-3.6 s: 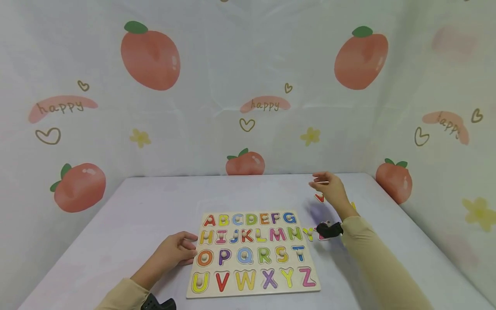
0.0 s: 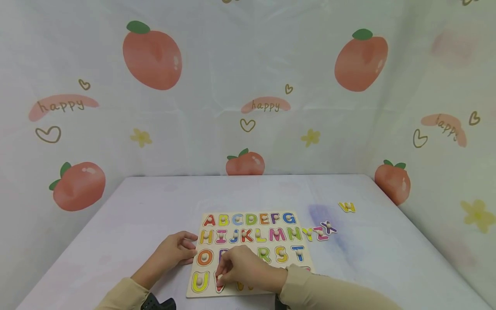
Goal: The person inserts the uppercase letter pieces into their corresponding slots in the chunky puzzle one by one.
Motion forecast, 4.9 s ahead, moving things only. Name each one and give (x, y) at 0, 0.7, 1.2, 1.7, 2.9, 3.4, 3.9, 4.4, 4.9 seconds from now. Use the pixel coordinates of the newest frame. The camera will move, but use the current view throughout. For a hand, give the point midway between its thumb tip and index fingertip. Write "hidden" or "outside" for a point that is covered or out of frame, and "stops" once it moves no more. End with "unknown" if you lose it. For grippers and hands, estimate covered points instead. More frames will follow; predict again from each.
yellow letter W puzzle piece: (347, 207) (347, 207) (347, 207) (347, 207) (347, 207) (347, 206) (346, 207) (325, 200) (278, 217)
right hand: (214, 284) (214, 284) (215, 283) (223, 265) (349, 194) (347, 206) (346, 208) (325, 202) (279, 219)

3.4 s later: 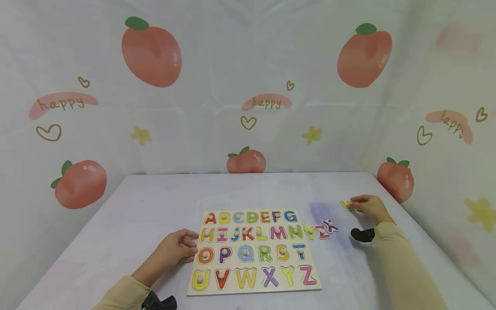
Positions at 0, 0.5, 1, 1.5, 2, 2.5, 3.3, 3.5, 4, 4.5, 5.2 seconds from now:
yellow letter W puzzle piece: (349, 205) (348, 206) (327, 199) (279, 216) (252, 255) (244, 276) stops
right hand: (349, 204) (348, 206) (326, 200) (281, 218) (252, 258) (243, 280) (242, 284) (242, 285) (241, 284) (252, 262) (319, 209)

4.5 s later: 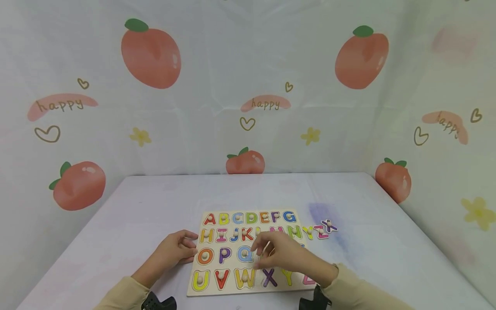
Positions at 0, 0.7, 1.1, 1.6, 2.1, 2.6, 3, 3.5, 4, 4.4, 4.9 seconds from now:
purple letter X puzzle piece: (329, 226) (329, 226) (329, 226) (329, 227) (327, 218) (298, 229) (275, 254) (268, 276) stops
right hand: (252, 262) (318, 209) (328, 222) (328, 228) (326, 222) (296, 232) (274, 257) (267, 279) stops

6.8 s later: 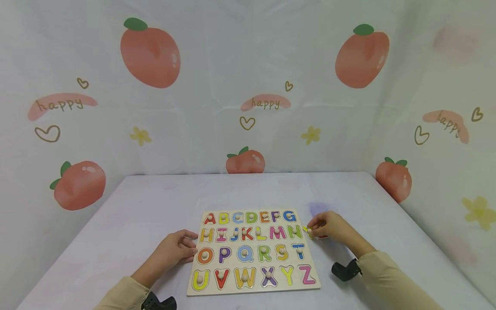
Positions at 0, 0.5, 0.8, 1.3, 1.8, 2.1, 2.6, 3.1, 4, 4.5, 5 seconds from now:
yellow letter Y puzzle piece: (308, 231) (308, 230) (299, 235) (286, 266) (287, 275) stops
pink letter Z puzzle piece: (321, 232) (321, 232) (321, 232) (321, 232) (321, 232) (321, 232) (321, 232) (321, 232) (320, 232) (309, 238) (305, 265)
right hand: (308, 234) (308, 232) (298, 238) (287, 273) (287, 280) (286, 281) (286, 277) (308, 234) (318, 235) (305, 242) (303, 271)

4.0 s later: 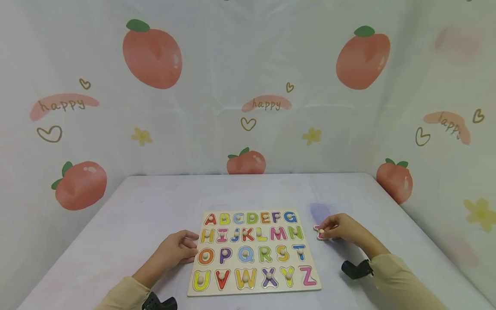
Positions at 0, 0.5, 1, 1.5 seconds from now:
pink letter Z puzzle piece: (321, 232) (310, 239) (306, 266) (308, 276)
right hand: (319, 236) (306, 243) (304, 272) (305, 283)

